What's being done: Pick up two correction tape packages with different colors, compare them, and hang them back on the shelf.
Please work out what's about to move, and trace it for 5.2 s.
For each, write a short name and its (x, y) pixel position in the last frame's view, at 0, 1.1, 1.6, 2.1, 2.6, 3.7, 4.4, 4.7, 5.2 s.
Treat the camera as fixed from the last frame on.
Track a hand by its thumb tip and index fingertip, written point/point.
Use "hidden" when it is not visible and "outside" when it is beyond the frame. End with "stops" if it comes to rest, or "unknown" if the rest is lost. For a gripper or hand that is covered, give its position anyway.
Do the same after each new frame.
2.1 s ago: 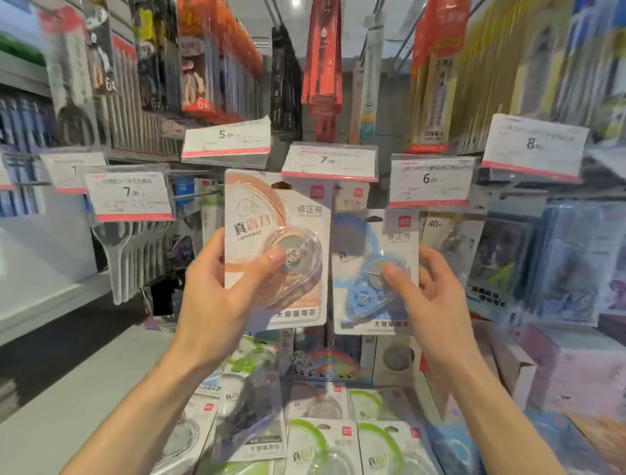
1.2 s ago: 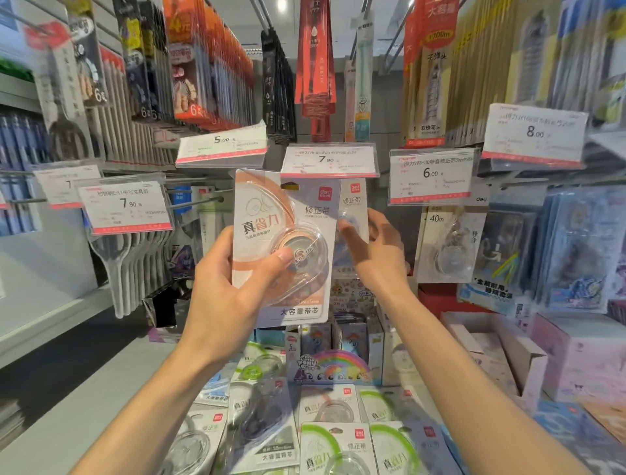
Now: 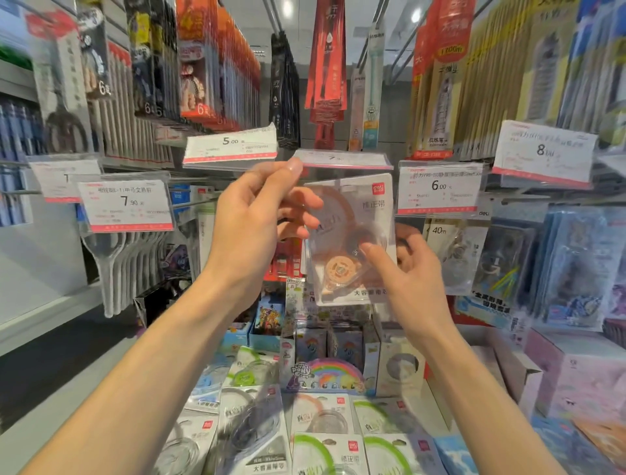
orange correction tape package: (352, 240) (336, 232) (336, 232) (336, 232) (336, 232) (336, 232) (336, 232) (336, 232) hidden
grey correction tape package: (252, 429) (252, 429) (252, 429) (250, 429) (248, 372) (278, 376) (314, 338) (358, 313) (356, 256)
green correction tape package: (252, 371) (252, 371) (252, 371) (252, 371) hidden (224, 360) (263, 332) (262, 283) (265, 254)
white and red 7.90 price tag: (341, 161) (341, 175) stops
left hand: (295, 163)/(301, 177) (280, 225)/(284, 225) (210, 350)/(208, 345) (236, 397)/(209, 409) (232, 345)/(232, 350) (231, 364)/(221, 342) (259, 337)/(254, 306) (268, 292)/(249, 261) (261, 268)/(242, 229)
right hand: (365, 242)/(375, 231) (363, 267)/(369, 264) (317, 356)/(311, 361) (263, 407)/(273, 404) (259, 373)/(261, 360) (282, 361)/(284, 355) (287, 339)/(294, 308) (362, 311)/(365, 284) (355, 259)/(362, 238)

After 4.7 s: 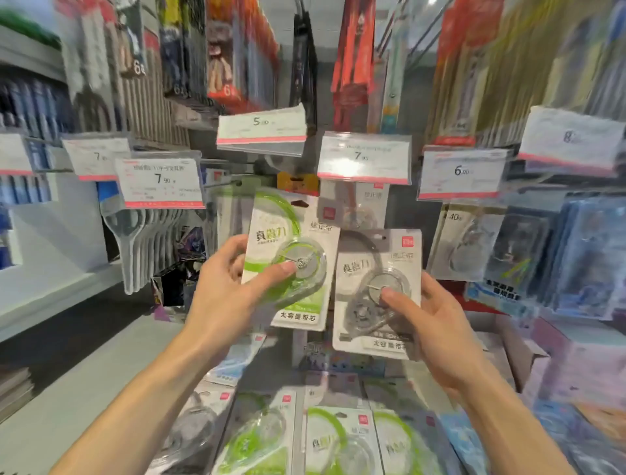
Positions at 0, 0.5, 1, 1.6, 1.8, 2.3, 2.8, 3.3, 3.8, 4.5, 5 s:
grey correction tape package: (378, 292) (380, 237) (372, 223) (372, 228) (372, 228) (372, 228) hidden hidden hidden hidden hidden
green correction tape package: (290, 260) (297, 230) (298, 229) (304, 245) (326, 252) (379, 248) (364, 222) (352, 222) (358, 214) stops
grey correction tape package: (191, 433) (191, 433) (191, 433) (191, 433) (191, 433) (191, 433) (191, 433) (191, 433) (191, 433) (191, 433) (170, 426)
white and red 7.90 price tag: (365, 159) (365, 159) (365, 159) (365, 159) (365, 159) (364, 159) (368, 146) (363, 161) (366, 155) stops
left hand: (293, 270)/(273, 240) (290, 245)/(270, 209) (289, 244)/(269, 207) (305, 258)/(283, 226) (328, 260)/(309, 236) (327, 179)/(329, 175) (323, 147)/(327, 158) (326, 174)/(325, 183) (299, 202)/(307, 206) (204, 393)/(199, 383) (192, 439)/(191, 401)
right hand: (380, 291)/(383, 266) (375, 242)/(382, 222) (367, 218)/(379, 210) (383, 242)/(403, 238) (382, 257)/(382, 252) (399, 255)/(403, 247) (384, 225)/(396, 213) (366, 224)/(377, 226) (388, 258)/(393, 251) (280, 380)/(276, 383) (261, 400)/(250, 402)

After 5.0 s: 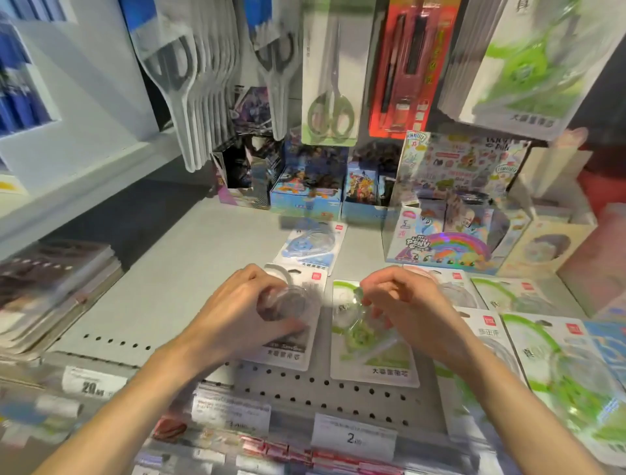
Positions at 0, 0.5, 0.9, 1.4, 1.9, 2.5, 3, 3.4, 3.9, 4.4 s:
grey correction tape package: (284, 315) (340, 269) (391, 270) (392, 271) (403, 247) (572, 183) outside outside (597, 40) (597, 52)
blue correction tape package: (311, 247) (316, 246) (320, 245) (305, 241) (357, 237) (486, 146) outside outside outside (601, 55)
left hand: (307, 328)/(291, 290) (343, 294)/(335, 239) (327, 249)/(319, 224) (316, 245)/(301, 234) (376, 251)/(344, 202) (483, 152)/(462, 134) (621, 44)/outside outside (575, 39)/outside (557, 95)/(537, 57)
right hand: (371, 294)/(363, 296) (340, 272)/(333, 258) (392, 259)/(396, 245) (395, 253)/(407, 244) (373, 235)/(371, 216) (556, 192)/(536, 161) outside outside (613, 21)/(578, 72) (614, 98)/outside

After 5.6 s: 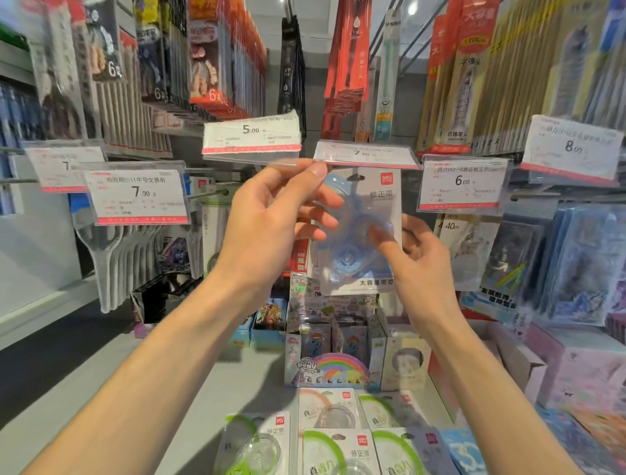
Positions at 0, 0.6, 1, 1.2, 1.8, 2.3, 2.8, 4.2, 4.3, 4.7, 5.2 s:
blue correction tape package: (360, 231) (345, 232) (345, 227) stops
green correction tape package: (254, 451) (254, 451) (254, 451) (254, 451) (250, 472) (271, 413) (316, 372) (257, 383) (258, 383) (247, 356) (267, 294)
green correction tape package: (338, 454) (338, 454) (338, 454) (338, 454) (338, 454) (338, 454) (338, 454) (302, 400) (300, 397) (285, 380) (367, 319)
white and red 7.90 price tag: (366, 156) (363, 170) stops
left hand: (318, 170)/(323, 172) (322, 189)/(319, 193) (300, 228)/(306, 226) (270, 301)/(275, 298) outside/(260, 430) (286, 432)/(277, 371) (305, 373)/(303, 360) (268, 384)/(263, 369) (278, 389)/(270, 367) (271, 368)/(263, 344) (273, 296)/(260, 276)
right hand: (374, 227)/(387, 218) (354, 227)/(363, 240) (386, 278)/(387, 274) (387, 323)/(381, 322) (329, 413)/(324, 415) (295, 395)/(298, 396) (333, 366)/(333, 353) (344, 331)/(344, 344) (340, 329)/(339, 338) (329, 343)/(324, 347) (379, 328)/(380, 311)

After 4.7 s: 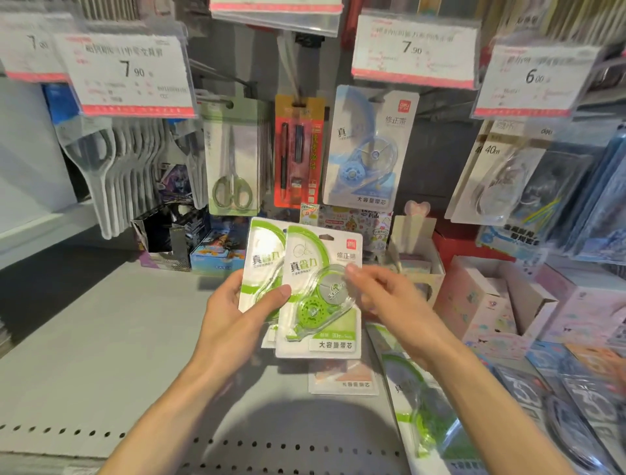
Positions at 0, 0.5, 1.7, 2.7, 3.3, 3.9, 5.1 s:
green correction tape package: (262, 279) (293, 206) (329, 135) (366, 176) (400, 177) (399, 149) (371, 148)
green correction tape package: (321, 292) (413, 230) (412, 151) hidden (387, 77) (387, 77) hidden
white and red 7.90 price tag: (415, 51) (415, 51) (415, 51) (415, 51) (416, 42) (415, 43) (403, 57)
left hand: (286, 293)/(277, 270) (294, 214)/(277, 193) (314, 149)/(304, 119) (366, 179)/(354, 165) (362, 43)/(368, 56) (370, 24)/(367, 51) (347, 209)/(349, 206)
right hand: (348, 269)/(340, 276) (406, 254)/(404, 239) (392, 167)/(400, 161) (394, 193)/(386, 193) (415, 190)/(425, 177) (418, 153)/(442, 136) (426, 241)/(424, 235)

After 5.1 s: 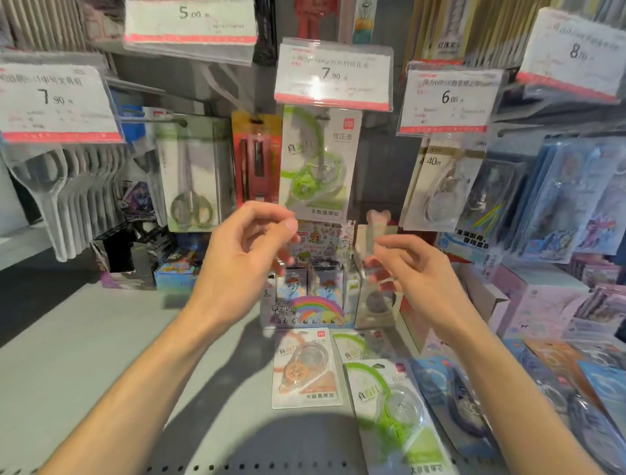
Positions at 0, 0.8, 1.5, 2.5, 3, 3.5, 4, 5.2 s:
green correction tape package: (394, 415) (397, 407) (350, 332) (371, 344) (379, 286) (371, 213) (358, 155) hidden
orange correction tape package: (305, 367) (305, 367) (305, 367) (329, 340) (328, 282) (270, 190) (259, 147) (310, 189)
left hand: (291, 224)/(292, 221) (365, 349)/(355, 348) (304, 310)/(305, 303) (343, 355)/(326, 312) (328, 287)/(313, 261) (282, 214)/(250, 178) (257, 178)/(231, 132) (310, 204)/(293, 181)
right hand: (377, 250)/(376, 244) (401, 349)/(401, 339) (356, 337)/(360, 320) (344, 334)/(347, 318) (348, 287)/(350, 257) (374, 220)/(381, 200) (344, 174)/(356, 150) (335, 202)/(338, 199)

